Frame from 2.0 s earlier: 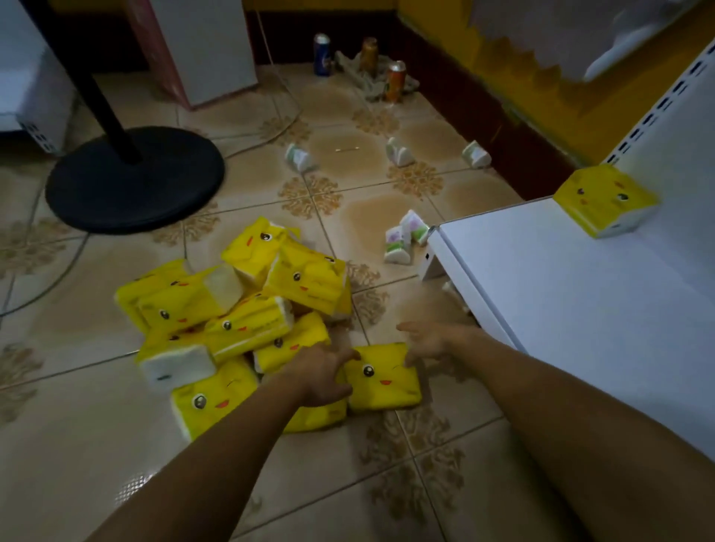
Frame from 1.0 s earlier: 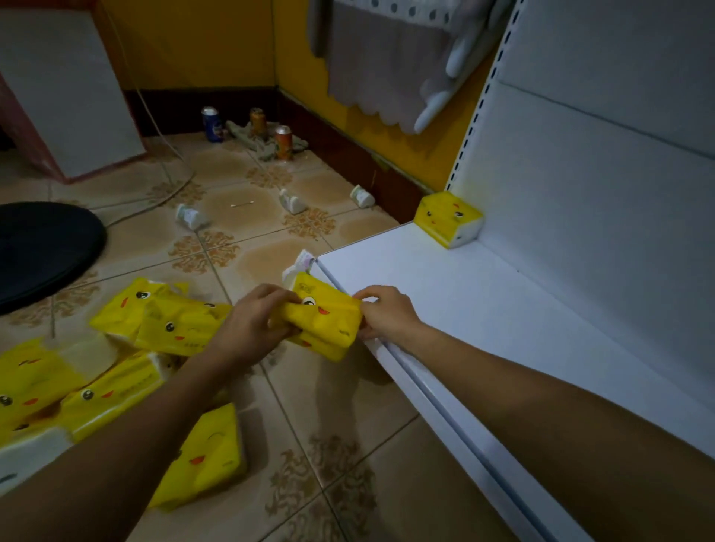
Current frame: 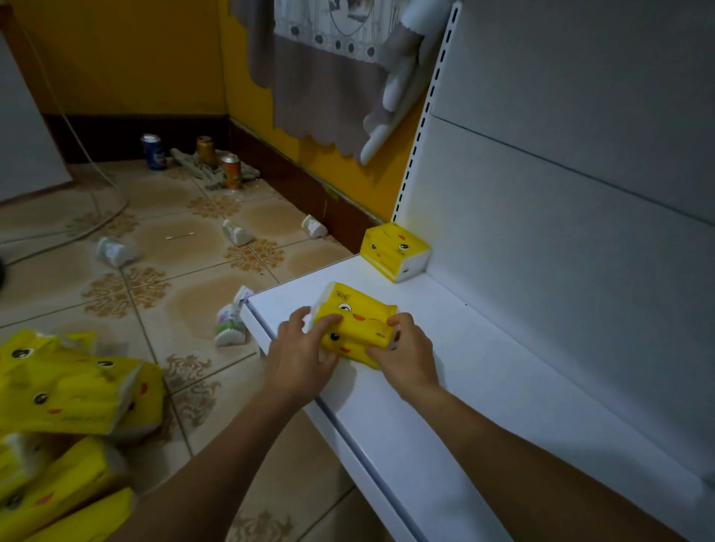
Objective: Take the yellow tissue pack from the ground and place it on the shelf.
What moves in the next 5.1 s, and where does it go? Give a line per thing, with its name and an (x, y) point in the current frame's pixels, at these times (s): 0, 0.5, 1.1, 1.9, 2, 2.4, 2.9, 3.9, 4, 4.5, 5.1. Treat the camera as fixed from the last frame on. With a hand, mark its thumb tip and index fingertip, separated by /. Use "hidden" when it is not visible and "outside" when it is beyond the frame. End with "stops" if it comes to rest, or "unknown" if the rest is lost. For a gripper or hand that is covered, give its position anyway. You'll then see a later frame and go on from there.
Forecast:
yellow tissue pack: (357, 324) (353, 293) (363, 267) stops
yellow tissue pack: (67, 397) (67, 397) (67, 397) (67, 397) (66, 396) (58, 392) (77, 394) (302, 324) (327, 327) (330, 298) (325, 286)
left hand: (336, 345)/(336, 307) (352, 362)/(348, 317) (321, 392)/(327, 349) (24, 480)/(11, 442) (5, 460)/outside (68, 424)/(41, 400) (50, 421)/(25, 373) (269, 326)/(270, 303) (293, 340)/(291, 309) (337, 391)/(342, 360) (332, 391)/(340, 359)
right hand: (366, 349)/(382, 322) (364, 322)/(379, 289) (380, 288)/(396, 264) (131, 395)/(153, 337) (85, 424)/(115, 360) (82, 426)/(81, 408) (83, 426)/(105, 383) (307, 357)/(324, 324) (338, 358)/(353, 329) (325, 337)/(342, 308) (334, 317)/(347, 283)

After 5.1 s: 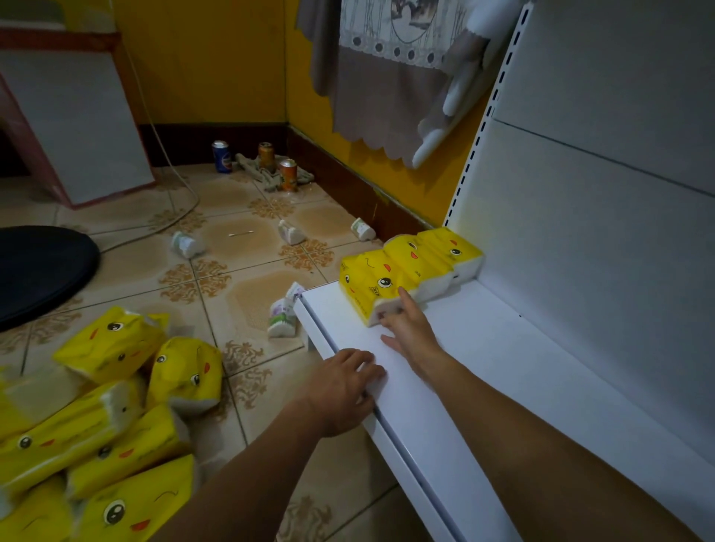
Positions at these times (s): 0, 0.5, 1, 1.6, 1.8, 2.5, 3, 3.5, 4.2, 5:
yellow tissue pack: (69, 434) (69, 434) (102, 428) (147, 394) (174, 378) (362, 311) (483, 325) (493, 307) (487, 287) (491, 287)
left hand: (379, 388)/(388, 357) (260, 408)/(271, 372) (9, 474)/outside (86, 430)/(71, 414) (106, 392)/(95, 396) (313, 311)/(323, 288) (413, 380)/(414, 366) (392, 386)/(390, 369) (348, 407)/(354, 388) (103, 485)/(88, 442)
right hand: (383, 316)/(397, 284) (311, 336)/(301, 289) (123, 440)/(124, 373) (99, 416)/(114, 379) (147, 394)/(156, 358) (360, 332)/(381, 289) (506, 355)/(529, 333) (509, 328)/(533, 315) (474, 296)/(496, 275) (145, 435)/(163, 401)

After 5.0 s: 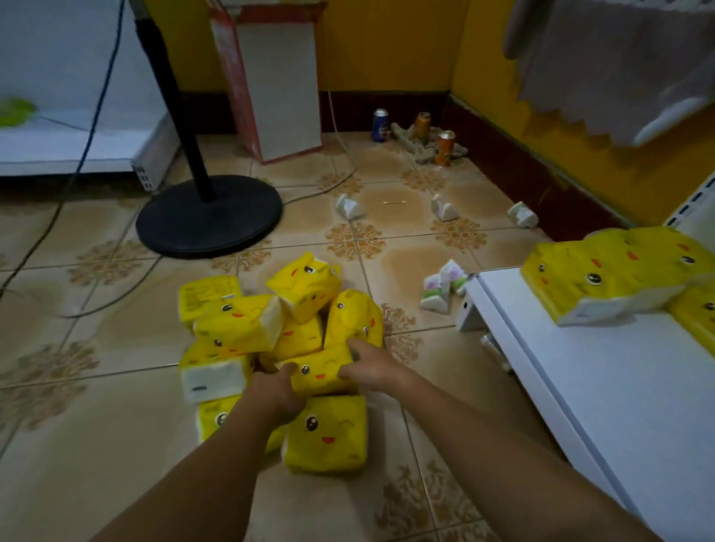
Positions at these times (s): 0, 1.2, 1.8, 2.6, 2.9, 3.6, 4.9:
yellow tissue pack: (317, 371) (472, 311) (664, 385) (674, 326) (666, 317) (684, 328) (684, 328)
yellow tissue pack: (326, 434) (326, 434) (326, 434) (326, 434) (326, 434) (328, 438) (413, 334)
left hand: (303, 396)/(290, 358) (450, 308)/(456, 297) (638, 396)/(664, 368) (571, 393)/(579, 375) (554, 397)/(561, 374) (295, 440)/(292, 398) (408, 337)/(379, 283)
right hand: (338, 368)/(346, 342) (474, 329)/(499, 276) (681, 407)/outside outside (713, 343)/outside (372, 402)/(368, 360) (426, 339)/(438, 293)

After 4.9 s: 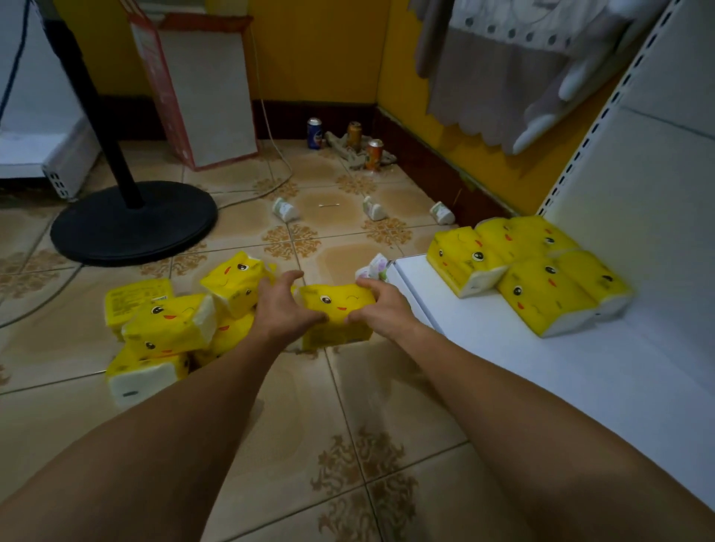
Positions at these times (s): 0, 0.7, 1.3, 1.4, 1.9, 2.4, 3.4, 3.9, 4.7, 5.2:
yellow tissue pack: (334, 313) (409, 294) (484, 305) (498, 321) (493, 324) (495, 309) (502, 312) stops
yellow tissue pack: (289, 316) (289, 316) (289, 316) (289, 316) (289, 316) (289, 316) (287, 315) (283, 327) (286, 345) (310, 287)
left hand: (328, 314)/(302, 271) (377, 301)/(378, 271) (462, 316)/(465, 275) (471, 317)/(481, 281) (461, 303)/(456, 292) (469, 353)/(474, 318) (244, 361)/(236, 342) (283, 361)/(276, 331) (272, 362)/(256, 340) (296, 294)/(272, 263)
right hand: (343, 315)/(354, 276) (406, 313)/(420, 279) (486, 327)/(511, 287) (499, 338)/(523, 305) (492, 347)/(527, 331) (506, 323)/(536, 309) (278, 332)/(298, 316) (315, 330)/(330, 315) (313, 342)/(311, 335) (315, 301)/(327, 269)

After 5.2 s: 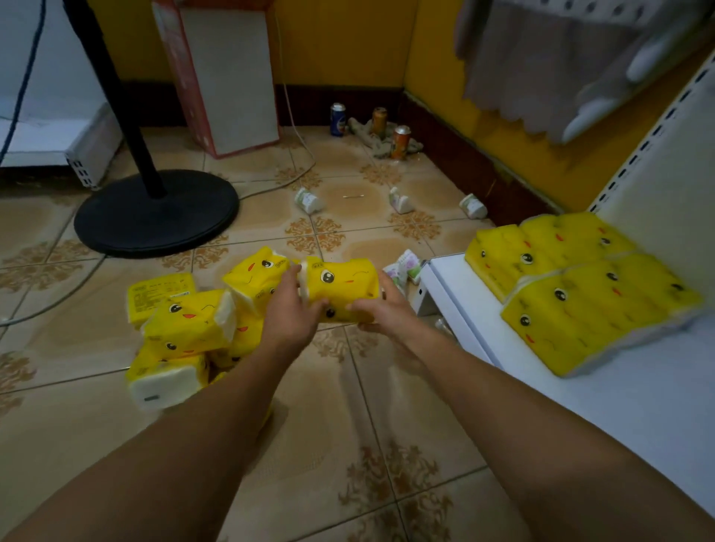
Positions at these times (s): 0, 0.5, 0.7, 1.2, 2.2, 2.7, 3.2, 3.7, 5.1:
yellow tissue pack: (341, 289) (504, 240) (605, 259) (711, 377) outside stops
yellow tissue pack: (188, 323) (188, 323) (188, 323) (188, 323) (188, 323) (188, 323) (194, 323) (212, 305) (694, 351)
left hand: (326, 298)/(300, 262) (493, 279)/(477, 203) (535, 341)/(529, 288) (581, 381)/(569, 322) (436, 356)/(437, 314) (262, 360)/(256, 320) (184, 353)/(146, 323) (181, 319)/(160, 298) (560, 365)/(584, 337)
right hand: (347, 305)/(359, 270) (526, 272)/(558, 229) (633, 299)/(684, 268) outside (629, 312)/(664, 281) (305, 312)/(314, 284) (207, 344)/(223, 296) (206, 327)/(245, 292) (683, 377)/outside

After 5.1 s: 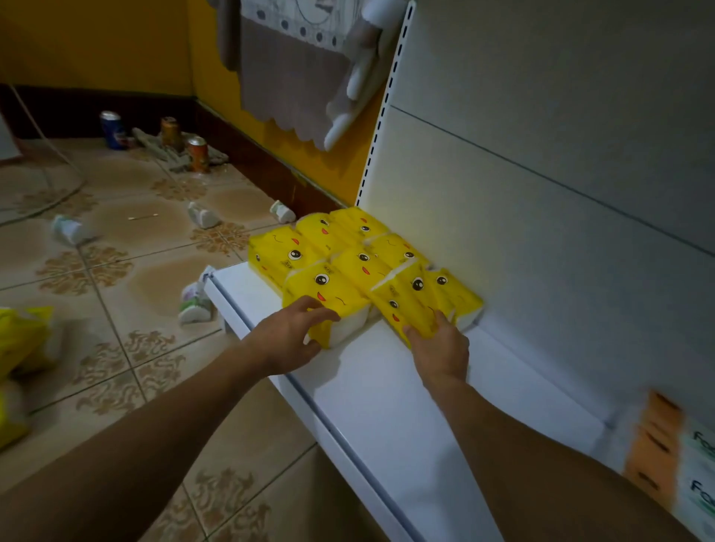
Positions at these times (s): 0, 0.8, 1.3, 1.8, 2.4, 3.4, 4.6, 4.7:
yellow tissue pack: outside outside outside outside outside (61, 397) (391, 348) (375, 349)
left hand: (321, 342)/(338, 313) (257, 351)/(282, 320) outside outside outside (35, 472)/(40, 405) (341, 403)/(360, 346) (324, 404)/(344, 343)
right hand: (406, 323)/(435, 311) (393, 332)/(433, 300) (212, 316)/(220, 273) outside (26, 478)/(8, 455) (82, 423)/(112, 365) (390, 376)/(429, 343) (373, 378)/(413, 345)

